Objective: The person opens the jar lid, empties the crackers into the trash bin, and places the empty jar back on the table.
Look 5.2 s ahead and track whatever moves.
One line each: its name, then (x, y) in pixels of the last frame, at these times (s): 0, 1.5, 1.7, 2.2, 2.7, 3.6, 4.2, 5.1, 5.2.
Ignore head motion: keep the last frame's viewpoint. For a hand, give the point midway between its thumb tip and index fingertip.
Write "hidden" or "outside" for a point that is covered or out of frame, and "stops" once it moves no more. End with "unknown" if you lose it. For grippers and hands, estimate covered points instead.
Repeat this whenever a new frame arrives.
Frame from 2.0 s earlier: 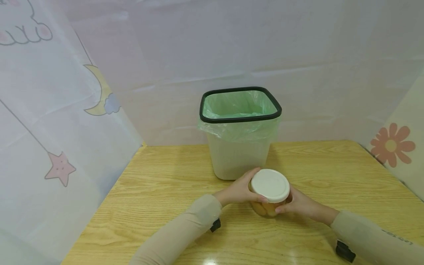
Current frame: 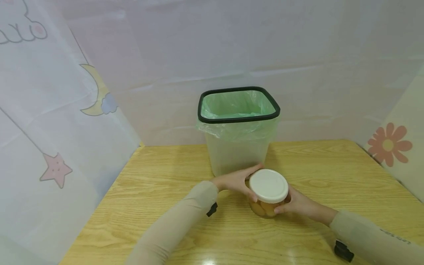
white round jar lid: (268, 185) (269, 184) (269, 184) (267, 180) (260, 180) (248, 181) (242, 182) (236, 184) (235, 186)
left hand: (265, 181) (267, 183) (267, 182) (265, 180) (259, 179) (246, 181) (241, 182) (235, 184) (234, 185)

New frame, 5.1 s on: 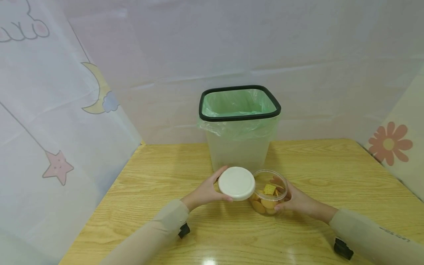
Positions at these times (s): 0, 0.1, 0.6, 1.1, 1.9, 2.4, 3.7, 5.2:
white round jar lid: (237, 183) (235, 184) (230, 185) (229, 186) (227, 191) (226, 194) (224, 199) (224, 199)
left hand: (236, 182) (235, 183) (230, 185) (228, 186) (226, 190) (225, 193) (224, 198) (220, 196)

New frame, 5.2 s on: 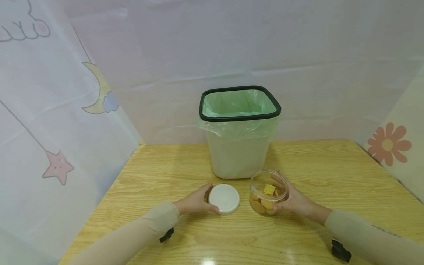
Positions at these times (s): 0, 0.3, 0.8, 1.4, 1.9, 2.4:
left hand: (219, 197) (217, 191) (213, 180) (208, 170) (204, 153) (198, 125)

